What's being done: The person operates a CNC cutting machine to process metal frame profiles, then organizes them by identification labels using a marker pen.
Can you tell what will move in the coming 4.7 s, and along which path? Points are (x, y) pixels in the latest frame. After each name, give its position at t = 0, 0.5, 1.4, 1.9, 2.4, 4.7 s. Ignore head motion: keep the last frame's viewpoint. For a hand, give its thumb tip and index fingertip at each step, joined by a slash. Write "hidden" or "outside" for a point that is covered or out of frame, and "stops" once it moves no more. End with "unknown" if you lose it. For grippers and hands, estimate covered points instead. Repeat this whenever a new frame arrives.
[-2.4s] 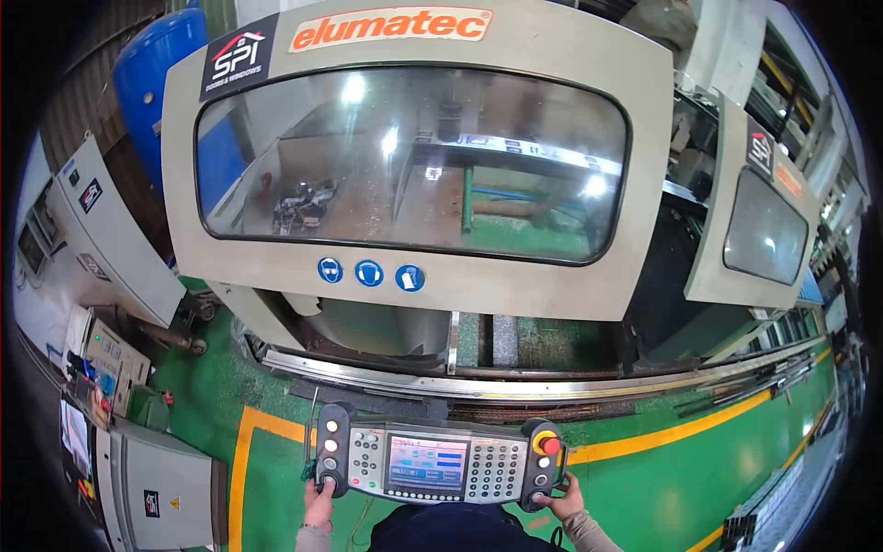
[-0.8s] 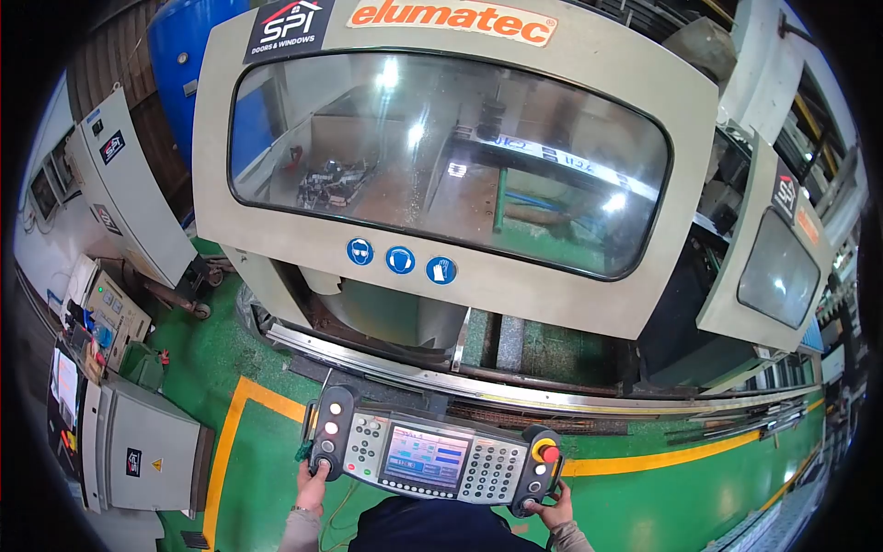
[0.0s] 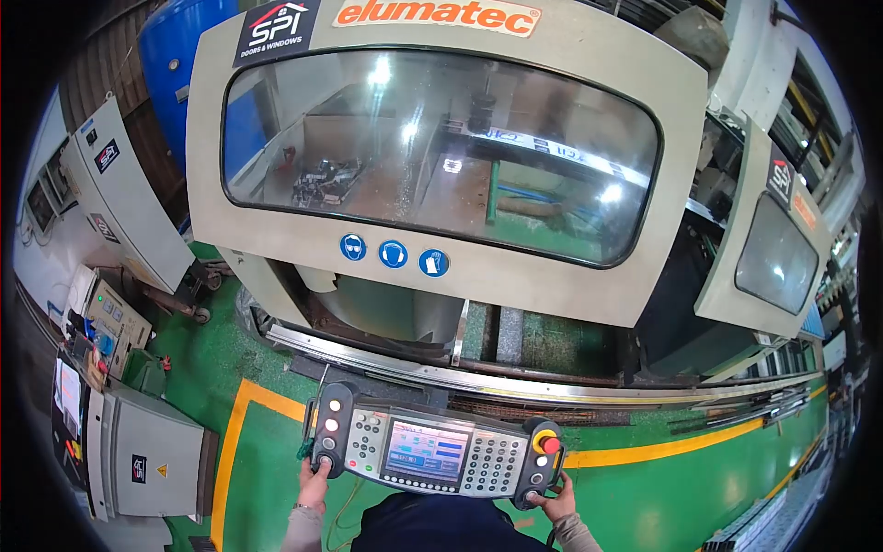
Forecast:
green air blow gun with hose: (304, 447) (304, 447) (304, 447) (304, 447) (304, 447) (598, 444)
left hand: (328, 461)/(318, 455) (325, 461)/(314, 455) (322, 460)/(311, 455) (322, 461)/(310, 456) (325, 461)/(309, 456) (548, 533)/(544, 484)
right hand: (528, 498)/(562, 474) (528, 498)/(564, 475) (527, 495)/(542, 493) (530, 496)/(528, 491) (527, 497)/(528, 493) (590, 472)/(576, 465)

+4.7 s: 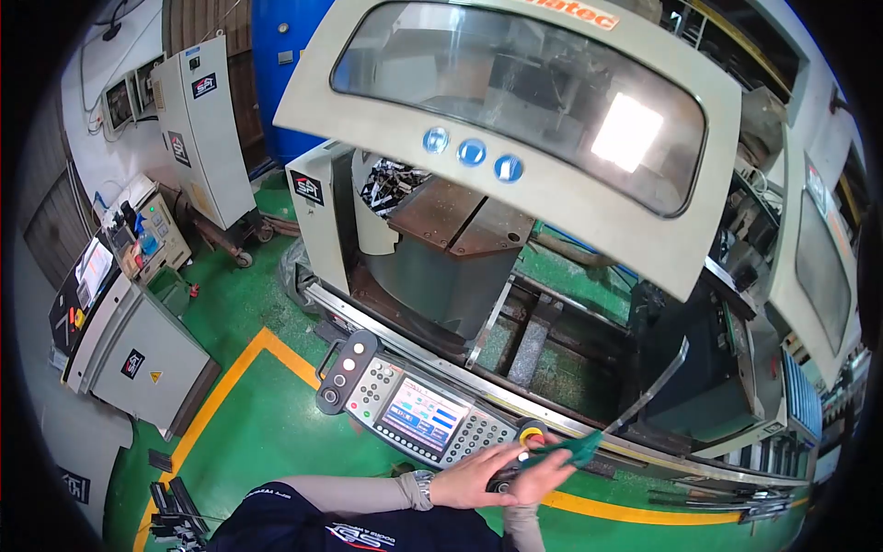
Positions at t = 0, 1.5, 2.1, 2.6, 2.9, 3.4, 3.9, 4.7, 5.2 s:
green air blow gun with hose: (579, 447) (717, 401) (477, 179) (527, 191) (605, 320) (739, 391) (761, 367) (736, 468) (796, 361)
left hand: (515, 498)/(524, 447) (413, 452)/(406, 452) (254, 366)/(250, 367) (261, 356)/(259, 356) (296, 396)/(297, 395) (493, 517)/(492, 511) (542, 513)/(539, 511) (546, 518)/(541, 514) (556, 521)/(553, 516)
right hand: (568, 448)/(557, 443) (708, 401)/(721, 400) (445, 175)/(462, 172) (496, 191)/(523, 184) (583, 325)/(614, 314) (733, 393)/(746, 391) (755, 367)/(764, 365) (730, 466)/(740, 463) (787, 365)/(797, 357)

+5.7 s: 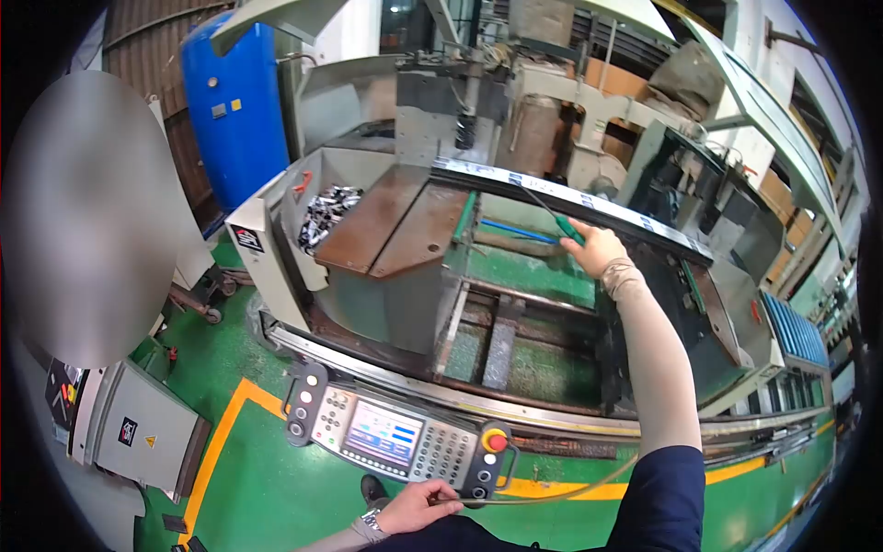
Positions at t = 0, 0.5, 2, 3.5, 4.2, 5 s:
green air blow gun with hose: (567, 228) (393, 118) (351, 367) (607, 256) (225, 322) (290, 419)
left hand: (457, 509)/(453, 503) (300, 459)/(297, 456) (277, 439)/(278, 434) (333, 466)/(331, 459) (231, 421)/(230, 415) (285, 438)/(281, 429)
right hand: (568, 243)/(575, 220) (385, 128)/(404, 109) (337, 392)/(361, 360) (593, 261)/(610, 255) (208, 339)/(226, 322) (331, 460)/(340, 453)

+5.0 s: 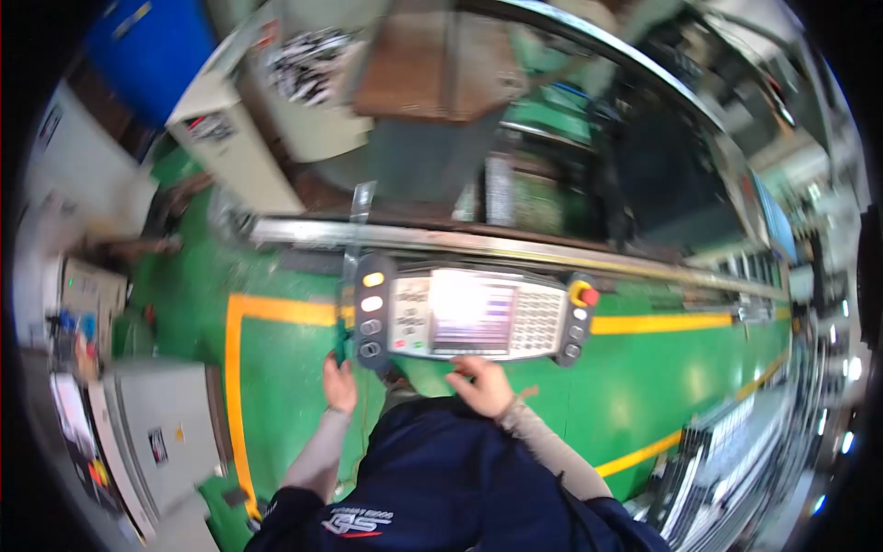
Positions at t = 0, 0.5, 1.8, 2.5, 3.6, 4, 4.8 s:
aluminium profile with white printed film: (628, 52) (628, 52) (650, 70) (756, 197) (808, 371) (772, 476) outside
left hand: (345, 363)/(334, 353) (536, 388)/(528, 383) (635, 54)/(627, 57) (758, 187)/(751, 174) (811, 352)/(818, 350) (782, 460)/(781, 468) outside
right hand: (452, 378)/(455, 363) (635, 381)/(632, 374) (685, 327)/(683, 330) (695, 349)/(691, 348) (699, 451)/(693, 452) (640, 527)/(630, 516) outside

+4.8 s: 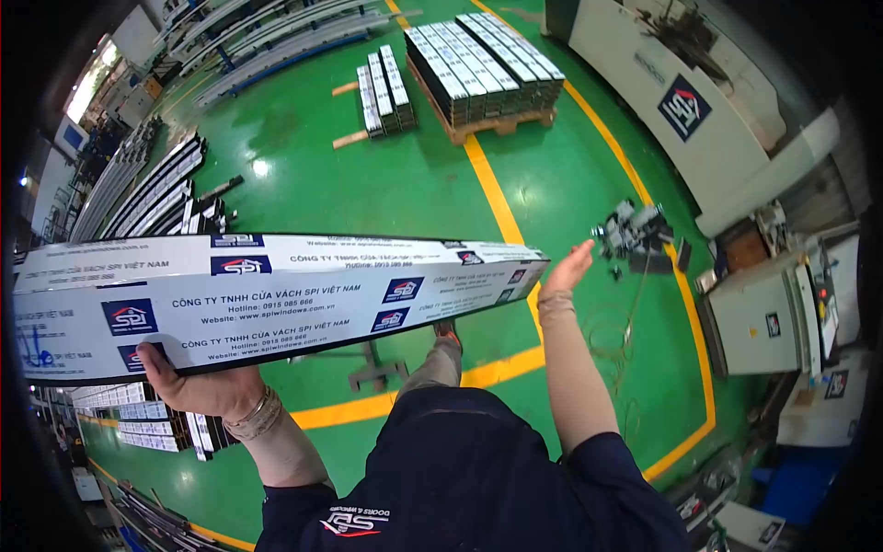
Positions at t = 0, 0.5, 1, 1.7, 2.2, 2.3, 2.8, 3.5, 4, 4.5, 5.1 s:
aluminium profile with white printed film: (214, 304) (377, 70) (442, 10) outside (485, 19) (483, 25) (479, 32) (484, 49) (483, 52) (497, 38) (468, 13)
left hand: (139, 357)/(138, 319) (353, 30)/(361, 29) outside/(442, 2) (473, 13)/(476, 20) (475, 31)/(478, 39) (471, 36)/(474, 43) (475, 38)/(470, 43) (480, 42)/(474, 47) (479, 43)/(474, 48) (479, 82)/(480, 84) (491, 36)/(489, 41)
right hand: (587, 243)/(580, 243) (587, 149)/(583, 157) (583, 104)/(577, 112) (563, 80)/(557, 86) (536, 81)/(531, 86) (529, 75)/(524, 80) (515, 71)/(511, 76) (512, 73)/(515, 77) (513, 74)/(514, 78) (512, 75)/(515, 83) (544, 84)/(543, 86)

